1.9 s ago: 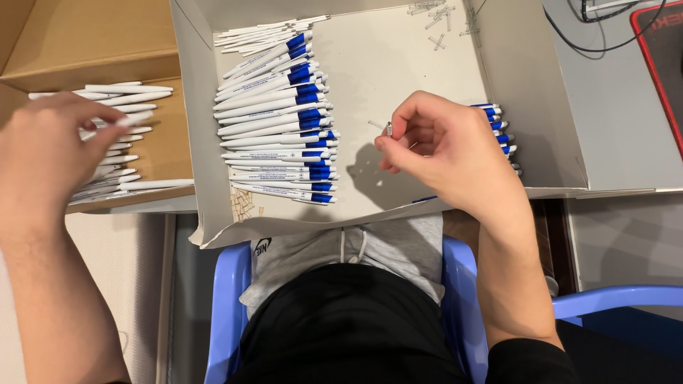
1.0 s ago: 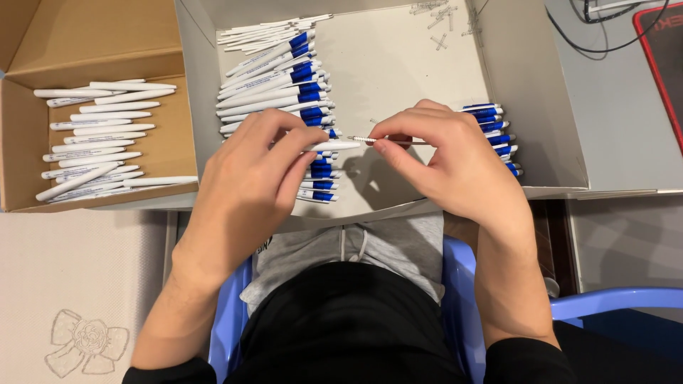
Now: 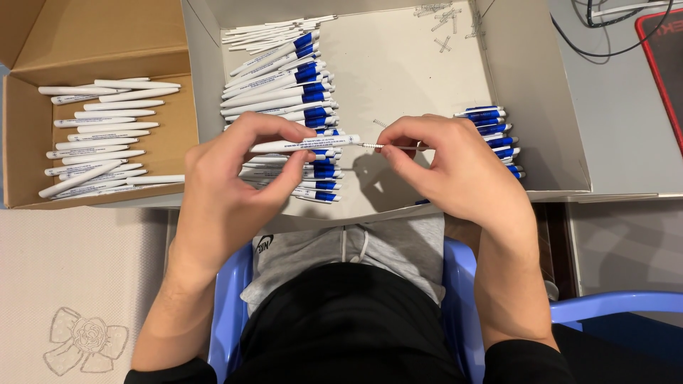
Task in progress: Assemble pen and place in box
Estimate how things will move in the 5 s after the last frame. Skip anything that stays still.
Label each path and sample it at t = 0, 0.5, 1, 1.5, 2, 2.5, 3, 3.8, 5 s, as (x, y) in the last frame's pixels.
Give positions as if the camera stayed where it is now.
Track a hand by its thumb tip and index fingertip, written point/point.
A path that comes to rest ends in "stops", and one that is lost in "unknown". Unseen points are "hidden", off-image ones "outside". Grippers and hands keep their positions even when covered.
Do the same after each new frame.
white pen barrel: (304, 144) (308, 149) (321, 158) (321, 156) (284, 162) (303, 201) (313, 204) (316, 218) (309, 219)
thin white ink refill with spring: (397, 147) (383, 145) (387, 147) hidden hidden hidden hidden hidden hidden
blue pen top with white clip: (485, 110) (485, 110) (485, 110) (485, 110) (467, 117) (472, 102) (472, 100) (461, 126) (460, 132)
left hand: (306, 148)/(300, 138) (304, 154)/(301, 146) (313, 170)/(325, 145) (315, 171)/(321, 154) (269, 184)/(263, 189) (259, 206)/(269, 215) (284, 212)/(285, 215) (296, 216)/(290, 220) (279, 214)/(279, 220)
right hand: (388, 150)/(379, 154) (386, 147)/(377, 151) (407, 154)/(366, 133) (402, 102)/(382, 72) (475, 119)/(468, 122) (494, 103)/(477, 96) (476, 104)/(468, 107) (462, 128)/(449, 122) (461, 135)/(448, 130)

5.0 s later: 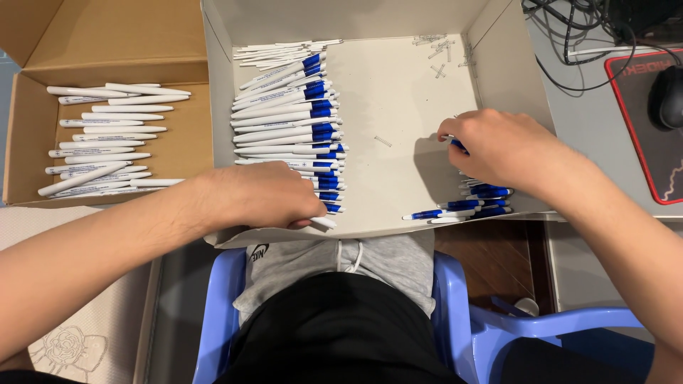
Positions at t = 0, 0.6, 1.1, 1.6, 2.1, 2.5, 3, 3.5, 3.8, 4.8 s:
white pen barrel: (313, 219) (306, 127) (306, 79) (326, 93) (311, 95) (319, 122) (328, 141) (328, 145) (327, 148) (328, 156)
blue pen top with white clip: (457, 143) (428, 136) (381, 140) (381, 141) (381, 127) (374, 109) (394, 133) (385, 139) (385, 141) (382, 149)
left hand: (284, 213)/(284, 218) (312, 167)/(304, 164) (351, 120)/(310, 102) (365, 131)/(323, 117) (361, 124)/(315, 123) (331, 133)/(326, 111) (337, 145)/(343, 135) (340, 149)/(346, 136) (342, 153)/(346, 142) (354, 161)/(363, 139)
right hand: (458, 145)/(445, 141) (416, 151)/(402, 124) (370, 159)/(374, 139) (369, 159)/(373, 143) (371, 145)/(368, 125) (372, 126)/(364, 90) (395, 140)/(391, 126) (387, 147)/(381, 133) (384, 149)/(377, 136) (377, 149)/(367, 147)

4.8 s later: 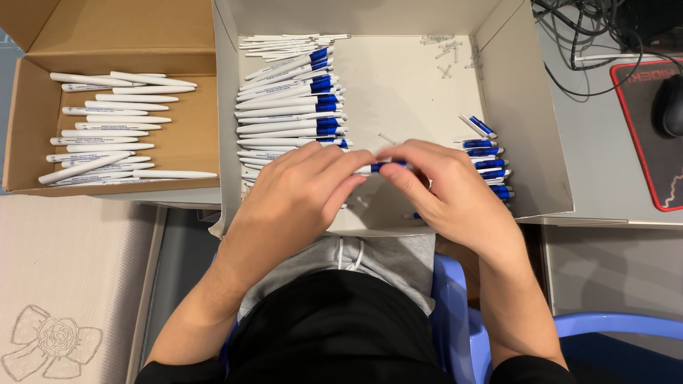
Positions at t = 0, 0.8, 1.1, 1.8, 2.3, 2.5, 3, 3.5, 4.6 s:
left hand: (359, 177)/(369, 156) (363, 176)/(363, 167) (360, 169)/(361, 162) (359, 170)/(361, 159) (363, 178)/(366, 160) (364, 171)/(363, 156) (364, 177)/(366, 159) (370, 178)/(360, 155) (365, 169)/(352, 146)
right hand: (383, 167)/(373, 162) (390, 160)/(407, 202) (389, 177)/(381, 164) (380, 185)/(376, 155) (390, 164)/(403, 207) (379, 185)/(377, 150) (388, 166)/(403, 209) (381, 174)/(385, 176) (386, 173)/(379, 157)

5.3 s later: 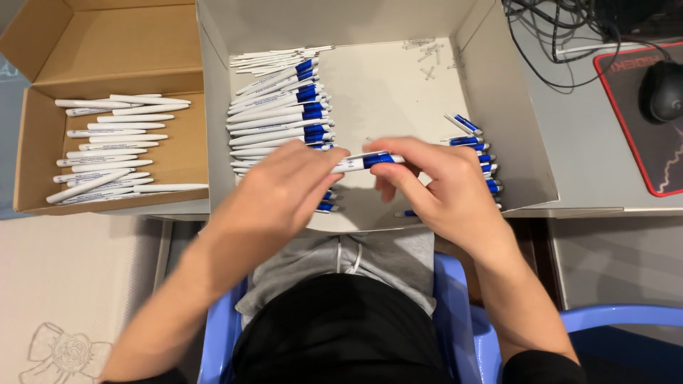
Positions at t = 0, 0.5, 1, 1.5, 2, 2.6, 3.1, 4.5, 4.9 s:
white pen barrel: (329, 167) (278, 115) (284, 119) (267, 115) stops
blue pen top with white clip: (379, 160) (317, 110) stops
small metal spring: (371, 140) (371, 140) (371, 140) (371, 140) (371, 140) hidden hidden (402, 129) (403, 129)
left hand: (339, 181)/(348, 155) (289, 118)/(285, 108) (281, 134)/(281, 118) (250, 73)/(249, 75) (260, 58)/(261, 64) unknown
right hand: (376, 168)/(366, 150) (450, 159)/(437, 165) (440, 165)/(433, 172) (437, 167)/(431, 175) (407, 152)/(411, 153) (382, 138)/(388, 141) (401, 113)/(400, 110) (406, 130)/(404, 132) (406, 131)/(403, 133)

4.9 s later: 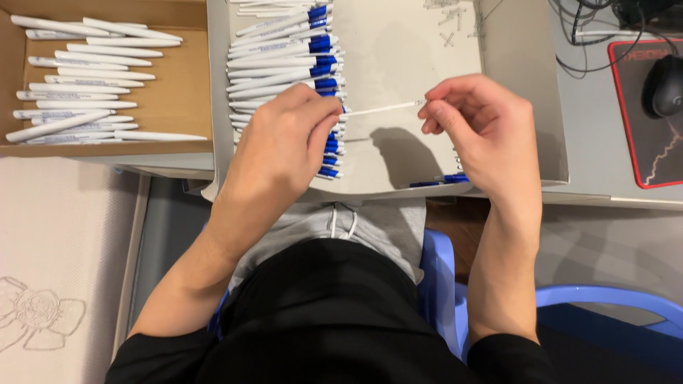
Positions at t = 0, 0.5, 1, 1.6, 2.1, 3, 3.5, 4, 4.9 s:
thin white ink refill: (381, 109) (381, 119) (385, 127) (400, 109) (440, 110) (434, 123) (441, 115) (433, 111) (395, 132)
small metal spring: (422, 102) (411, 119) (409, 129) (433, 101) (472, 74) (446, 80) (442, 77) (413, 104) hidden
white pen barrel: (104, 59) (104, 59) (104, 59) (104, 59) (104, 59) (106, 57) (182, 72) (306, 97) (321, 133)
left hand: (332, 115)/(335, 124) (337, 119)/(345, 125) (345, 129)/(343, 140) (351, 124)/(357, 123) (260, 68)/(264, 44) (111, 63)/(114, 60) outside (289, 104)/(304, 88) (320, 144)/(341, 123)
right hand: (434, 103)/(431, 105) (412, 121)/(411, 119) (417, 126)/(415, 144) (420, 119)/(402, 109) (448, 88)/(437, 112) (432, 100)/(425, 123) (437, 97)/(419, 112) (437, 116)/(412, 98) (379, 125)/(345, 109)

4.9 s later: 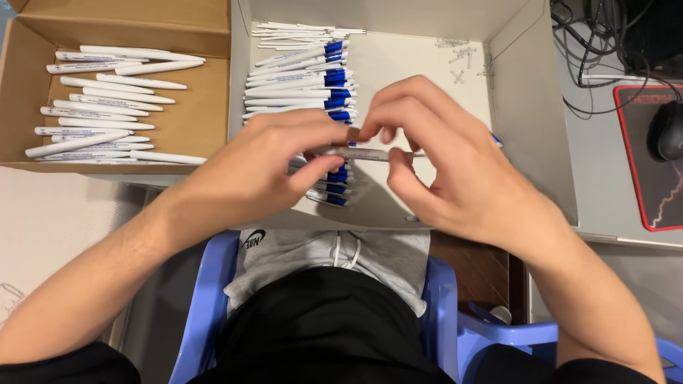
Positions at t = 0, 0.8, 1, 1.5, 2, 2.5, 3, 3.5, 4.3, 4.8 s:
white pen barrel: (341, 153) (268, 183) (259, 208) (258, 234) (248, 233) (296, 192) (286, 162) (302, 132) (327, 104) (322, 104)
blue pen top with white clip: (496, 141) (496, 141) (496, 141) (496, 141) (496, 141) (496, 141) (478, 134) (461, 127) (373, 139) (375, 143)
tiny tan plastic pen insert: hidden hidden hidden hidden hidden (339, 166) (342, 150) (349, 141) (359, 136) (370, 130)
left hand: (341, 163)/(361, 144) (274, 205)/(285, 184) (264, 216)/(278, 201) (285, 243)/(261, 212) (280, 225)/(253, 212) (326, 173)/(291, 181) (327, 152)/(290, 165) (334, 144)/(317, 143) (357, 144)/(321, 128) (363, 124)/(307, 131)
right hand: (400, 149)/(370, 133) (362, 232)/(333, 230) (357, 235)/(335, 235) (309, 229)/(323, 244) (277, 253)/(290, 251) (348, 183)/(341, 182) (463, 140)/(479, 130) (450, 137)/(451, 124) (372, 156)/(365, 141) (371, 159)/(362, 141)

